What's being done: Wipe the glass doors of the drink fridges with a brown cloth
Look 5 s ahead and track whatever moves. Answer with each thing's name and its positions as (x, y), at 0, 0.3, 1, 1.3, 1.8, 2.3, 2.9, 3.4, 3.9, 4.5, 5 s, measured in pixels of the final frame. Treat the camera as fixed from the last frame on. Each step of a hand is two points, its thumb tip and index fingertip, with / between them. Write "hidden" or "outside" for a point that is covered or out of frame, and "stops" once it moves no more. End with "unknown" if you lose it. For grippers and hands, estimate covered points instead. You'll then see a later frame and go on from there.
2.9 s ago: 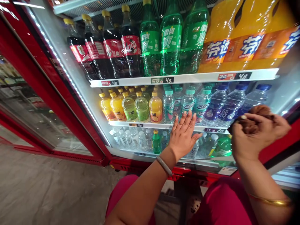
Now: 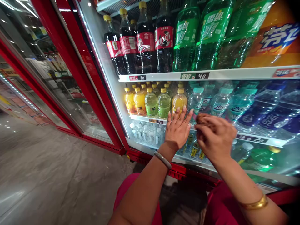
brown cloth: (202, 124) (196, 119) (181, 107) (196, 96) (178, 95) (170, 94) (166, 86) (179, 76) (203, 71) (211, 75) (273, 46)
left hand: (188, 125)/(192, 111) (183, 120)/(184, 105) (179, 116)/(179, 102) (175, 115)/(176, 100) (162, 110)/(160, 94) (153, 109)/(147, 94) (157, 108)/(153, 91) (161, 109)/(157, 91) (164, 105)/(162, 87) (190, 111)/(194, 92) (208, 96)/(218, 69)

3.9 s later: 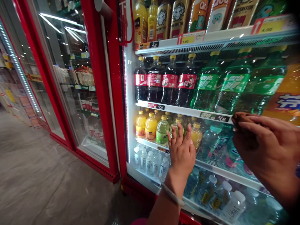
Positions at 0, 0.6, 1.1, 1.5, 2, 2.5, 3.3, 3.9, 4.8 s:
brown cloth: (242, 126) (247, 130) outside outside outside hidden outside outside outside
left hand: (188, 142)/(189, 126) (218, 156)/(225, 138) (239, 145)/(254, 125) (287, 141)/outside outside outside outside outside (246, 60)/(268, 18)
right hand: (233, 134)/(239, 122) (238, 135)/(244, 130) outside outside outside unknown

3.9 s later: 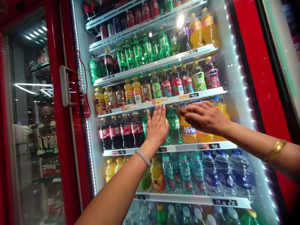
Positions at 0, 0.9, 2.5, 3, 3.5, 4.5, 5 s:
brown cloth: (187, 115) (152, 130) (145, 135) hidden hidden (102, 68) (103, 62)
left hand: (165, 120)/(165, 105) (144, 126)/(141, 113) (139, 135)/(137, 123) (130, 121)/(130, 108) (121, 99)/(122, 89) (99, 86)/(102, 78) (98, 87)/(100, 79)
right hand: (187, 119)/(181, 115) (156, 135)/(152, 133) (143, 142)/(141, 134) unknown

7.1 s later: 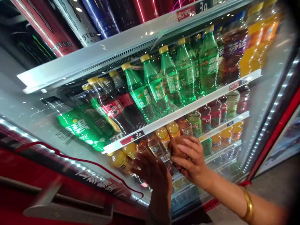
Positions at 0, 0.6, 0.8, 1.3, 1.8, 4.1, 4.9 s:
brown cloth: (177, 150) (192, 141) (217, 121) (243, 109) (261, 100) outside outside
left hand: (157, 161)/(146, 154) (183, 148)/(176, 137) (194, 144)/(198, 130) (213, 130)/(215, 116) (226, 122)/(231, 107) (296, 78)/outside outside
right hand: (178, 159)/(172, 160) (199, 146)/(194, 149) (212, 134)/(211, 135) (234, 121)/(237, 118) (248, 110)/(262, 100) outside outside

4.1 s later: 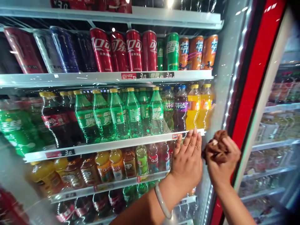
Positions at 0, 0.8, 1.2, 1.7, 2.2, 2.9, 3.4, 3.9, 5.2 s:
brown cloth: (216, 148) (220, 125) (216, 114) (203, 123) (184, 127) (177, 106) (164, 113) (151, 119) (134, 116)
left hand: (197, 153)/(200, 134) (195, 132)/(196, 110) (191, 124)/(187, 102) (179, 125)/(179, 104) (168, 125)/(168, 104) (147, 121)/(145, 97) (131, 121)/(132, 99) (124, 126)/(120, 103) (135, 133)/(144, 122)
right hand: (209, 146)/(224, 136) (213, 126)/(225, 114) (210, 117)/(220, 104) (197, 120)/(206, 109) (180, 127)/(184, 117) (171, 113)/(175, 101) (158, 115)/(162, 103) (146, 120)/(148, 108) (137, 122)/(130, 102)

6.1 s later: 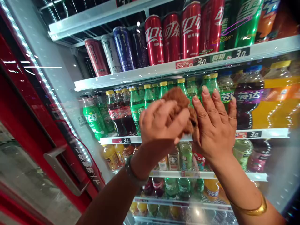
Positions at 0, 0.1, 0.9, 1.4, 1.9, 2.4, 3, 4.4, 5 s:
brown cloth: (179, 111) (173, 95) (157, 123) (142, 127) (136, 119) (128, 116) (133, 141) (109, 148) (79, 140)
left hand: (182, 124)/(188, 114) (181, 113)/(182, 99) (162, 130)/(162, 123) (149, 131)/(146, 125) (141, 129)/(139, 121) (134, 126)/(131, 117) (133, 145)/(135, 140) (113, 147)/(109, 143) (81, 144)/(76, 139)
right hand: (192, 121)/(195, 98) (192, 121)/(195, 98) (185, 120)/(192, 96) (172, 126)/(169, 107) (169, 127)/(162, 111) (153, 127)/(147, 108) (146, 130)/(136, 113) (127, 130)/(110, 115) (98, 134)/(75, 119)

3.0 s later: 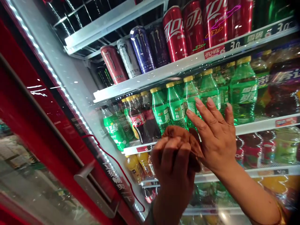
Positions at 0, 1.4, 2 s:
brown cloth: (183, 145) (152, 157) (115, 153)
left hand: (183, 149)/(186, 143) (155, 156)/(154, 151) (116, 157)/(113, 152)
right hand: (192, 130)/(190, 111) (169, 134)/(157, 118) (136, 143)/(117, 129)

